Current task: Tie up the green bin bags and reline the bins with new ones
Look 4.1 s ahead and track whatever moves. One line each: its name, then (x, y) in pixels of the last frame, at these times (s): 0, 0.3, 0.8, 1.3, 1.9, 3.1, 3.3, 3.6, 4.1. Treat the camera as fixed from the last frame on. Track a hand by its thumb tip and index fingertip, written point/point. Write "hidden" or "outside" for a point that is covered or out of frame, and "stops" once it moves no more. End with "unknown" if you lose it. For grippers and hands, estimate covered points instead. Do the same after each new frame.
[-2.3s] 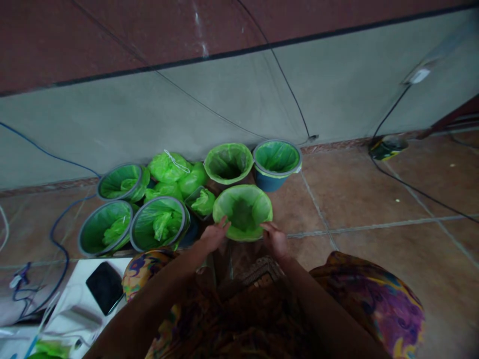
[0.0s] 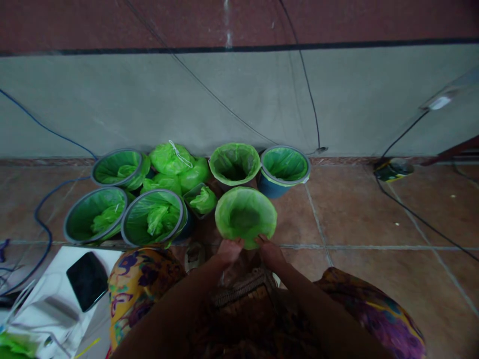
left hand: (239, 248)/(241, 247) (221, 240)/(226, 239) (240, 251)/(242, 250) unknown
right hand: (262, 251)/(255, 241) (268, 243)/(260, 238) (261, 246)/(257, 248) (260, 245)/(257, 244) (271, 246)/(268, 249) (266, 246)/(261, 241) (271, 248)/(265, 249) (263, 252)/(256, 251) (271, 240)/(266, 237)

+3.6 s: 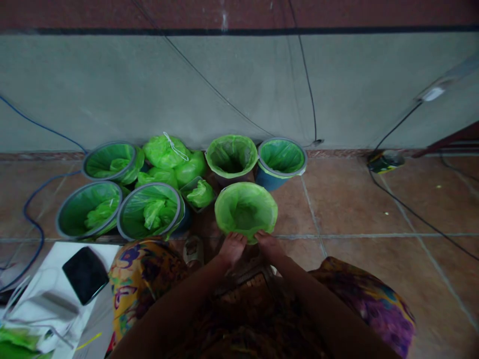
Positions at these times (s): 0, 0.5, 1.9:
left hand: (244, 245)/(245, 245) (218, 227)/(222, 229) (227, 242)/(230, 242)
right hand: (260, 242)/(253, 241) (268, 230)/(263, 228) (246, 246)/(242, 241)

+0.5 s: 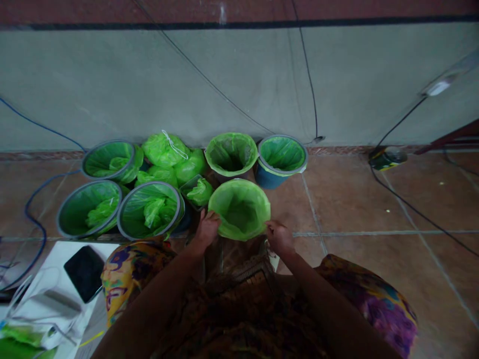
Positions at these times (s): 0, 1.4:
left hand: (218, 226)/(222, 228) (228, 241)/(231, 241)
right hand: (268, 229)/(264, 227) (246, 245)/(242, 240)

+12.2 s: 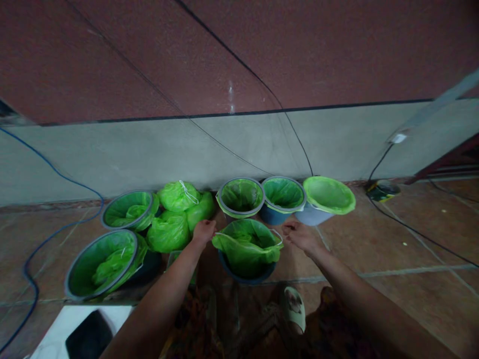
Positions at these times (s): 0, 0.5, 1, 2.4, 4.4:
right hand: (280, 229)/(280, 230) (269, 231)/(270, 236) (272, 227)/(273, 229) (264, 230)/(264, 230) (262, 226)/(263, 228)

